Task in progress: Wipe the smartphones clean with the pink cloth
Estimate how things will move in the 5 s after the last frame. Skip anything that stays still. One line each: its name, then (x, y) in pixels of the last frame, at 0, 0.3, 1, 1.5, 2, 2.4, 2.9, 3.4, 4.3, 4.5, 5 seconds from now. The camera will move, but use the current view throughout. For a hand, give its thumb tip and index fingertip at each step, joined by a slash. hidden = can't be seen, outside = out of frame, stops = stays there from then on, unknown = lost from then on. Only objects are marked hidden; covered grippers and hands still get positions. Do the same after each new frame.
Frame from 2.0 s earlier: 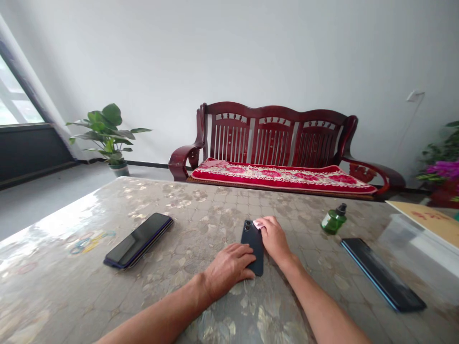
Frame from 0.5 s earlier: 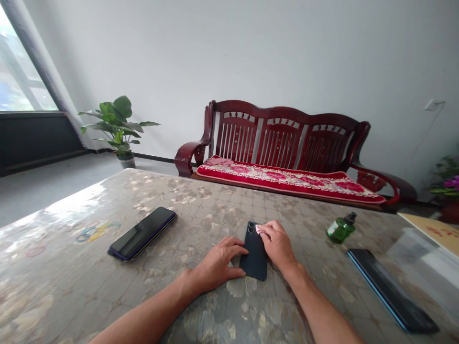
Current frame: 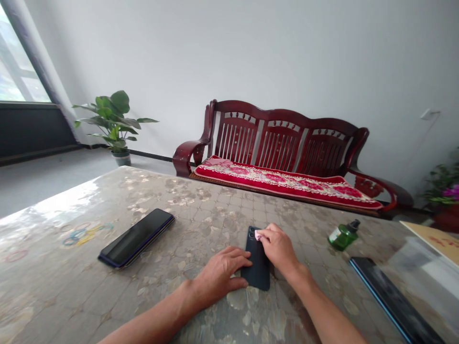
small pink cloth: (258, 234) (257, 234) (257, 246) (256, 245) (256, 245) (251, 232) (252, 231) (252, 237) (248, 249) (250, 242) (251, 241)
left hand: (246, 287)/(253, 268) (247, 288)/(254, 268) (249, 286)/(253, 266) (247, 288)/(249, 265) (244, 288)/(246, 254) (245, 286)/(250, 255) (245, 287)/(250, 256) (246, 286)/(249, 256) (250, 292)/(250, 267) stops
right hand: (263, 235)/(254, 236) (262, 236)/(255, 238) (261, 244)/(254, 249) (261, 243)/(254, 248) (260, 244)/(253, 248) (256, 233)/(251, 238) (256, 231)/(251, 236) (259, 238)/(251, 241) (254, 249)/(246, 253) (257, 245)/(248, 248) (258, 241)/(249, 244)

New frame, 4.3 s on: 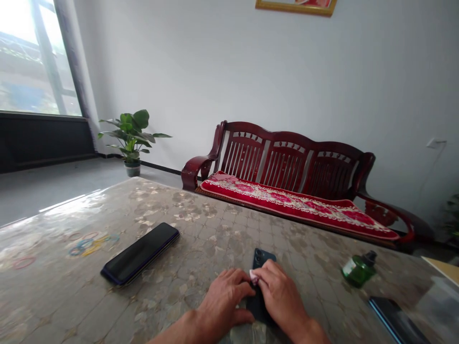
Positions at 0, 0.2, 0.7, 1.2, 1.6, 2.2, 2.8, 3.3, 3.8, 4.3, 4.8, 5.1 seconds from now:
small pink cloth: (254, 276) (257, 268) (258, 266) (256, 268) (256, 269) (253, 277) (257, 278) (267, 271) (265, 266) (262, 276) (259, 273) (258, 268)
left hand: (256, 330)/(256, 298) (255, 330)/(256, 299) (254, 326)/(257, 299) (253, 327)/(256, 299) (250, 326)/(255, 299) (253, 322)/(255, 300) (252, 322)/(255, 300) (253, 319)/(256, 301) (253, 318)/(255, 300) stops
right hand: (261, 276)/(252, 280) (264, 272)/(255, 274) (265, 268)/(255, 270) (264, 269)/(254, 272) (263, 271)/(253, 274) (261, 276)/(252, 279) (265, 279)/(257, 281) (272, 270)/(265, 272) (269, 264)/(263, 268) (268, 275)/(260, 277) (266, 274)/(258, 275) (264, 270)/(255, 270)

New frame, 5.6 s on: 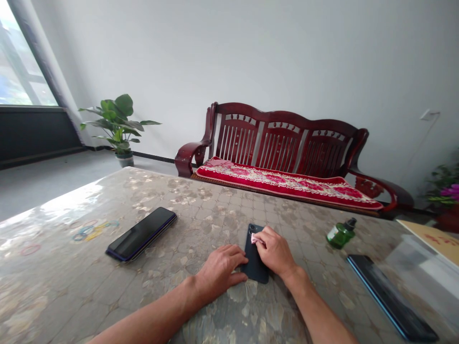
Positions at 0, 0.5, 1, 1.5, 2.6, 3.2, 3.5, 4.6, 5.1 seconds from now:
dark blue smartphone: (255, 253) (255, 253) (254, 252) (255, 253) (248, 247) (246, 247) (247, 248) (249, 248) (251, 248)
small pink cloth: (255, 238) (258, 239) (254, 253) (253, 257) (260, 240) (249, 238) (246, 239) (254, 248) (244, 253)
left hand: (245, 280)/(249, 265) (248, 269)/(249, 265) (233, 246)/(247, 240) (245, 243)/(269, 240) (234, 265)/(232, 239) (235, 265)/(233, 241) (235, 264)/(233, 240) (234, 261)/(233, 239) (234, 260)/(234, 239)
right hand: (260, 241)/(253, 242) (262, 240)/(256, 242) (258, 254)/(253, 257) (261, 260)/(253, 261) (262, 241)/(257, 243) (251, 237)/(246, 241) (250, 239)/(245, 243) (259, 249)/(254, 252) (250, 254)/(246, 257)

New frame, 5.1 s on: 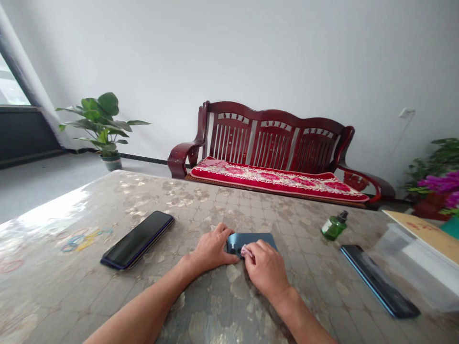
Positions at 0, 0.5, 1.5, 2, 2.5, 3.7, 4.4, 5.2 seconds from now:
small pink cloth: (245, 251) (246, 253) (261, 235) (267, 232) (274, 227) (247, 236) (247, 237) (281, 228)
left hand: (235, 258)/(234, 238) (236, 258)/(234, 237) (234, 258)/(234, 238) (233, 258)/(233, 237) (233, 249)/(234, 232) (235, 244)/(237, 231) (235, 244)/(238, 231) (239, 243)/(243, 239)
right hand: (251, 251)/(247, 255) (253, 253)/(247, 255) (263, 236)/(259, 237) (271, 232)/(267, 233) (277, 228)/(274, 227) (253, 239)/(248, 238) (253, 239)/(248, 238) (285, 229)/(279, 229)

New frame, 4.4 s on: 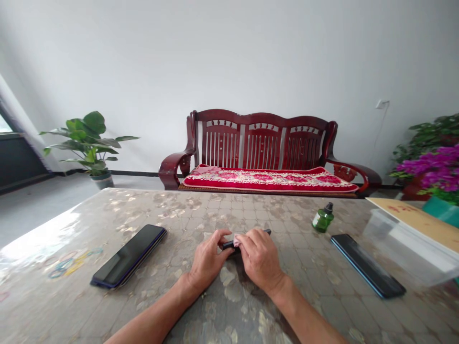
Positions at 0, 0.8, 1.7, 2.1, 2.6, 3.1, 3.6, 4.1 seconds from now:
dark blue smartphone: (245, 241) (247, 241) (252, 231) (251, 228) (255, 233) (252, 233) (245, 240) (241, 243)
small pink cloth: (237, 240) (271, 227) (270, 219) (269, 229) (272, 222) (261, 224) (264, 224) (251, 230)
left hand: (227, 248)/(229, 235) (231, 247)/(235, 242) (250, 231)/(247, 236) (246, 226)/(245, 230) (256, 224)/(254, 225) (254, 226)/(253, 226) (233, 243)/(233, 245) (234, 244)/(232, 247)
right hand: (243, 241)/(238, 240) (274, 227)/(269, 228) (276, 222)/(268, 221) (273, 221)/(266, 229) (273, 220)/(267, 222) (267, 226)/(259, 224) (268, 226)/(264, 226) (257, 231)/(252, 231)

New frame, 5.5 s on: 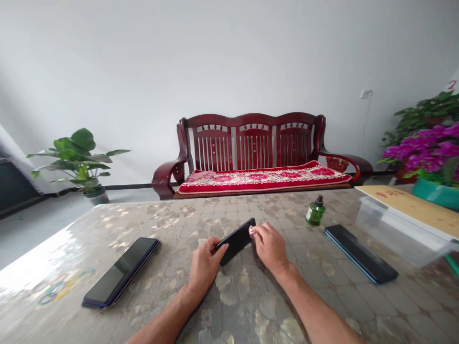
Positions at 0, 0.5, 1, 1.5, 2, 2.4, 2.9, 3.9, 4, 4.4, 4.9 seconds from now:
dark blue smartphone: (235, 243) (235, 241) (247, 252) (249, 262) (248, 267) (251, 270) (256, 271) stops
small pink cloth: (252, 230) (250, 241) (265, 227) (255, 230) (251, 232) (250, 233) (251, 230) (252, 245) stops
left hand: (226, 244)/(223, 248) (226, 246)/(224, 248) (240, 269)/(241, 268) (254, 296)/(253, 266) (255, 305)/(263, 266) (258, 311)/(266, 275) (264, 317)/(271, 281) (262, 311)/(269, 288) (262, 311)/(269, 288) (263, 310)/(269, 286) (265, 311)/(265, 294)
right hand: (255, 230)/(252, 235) (254, 235)/(253, 243) (267, 224)/(264, 224) (257, 226)/(255, 227) (254, 230)/(251, 231) (253, 230)/(250, 230) (254, 227)/(251, 226) (257, 241)/(249, 246) (256, 246)/(248, 250) (252, 245)/(249, 247) (250, 245)/(249, 248)

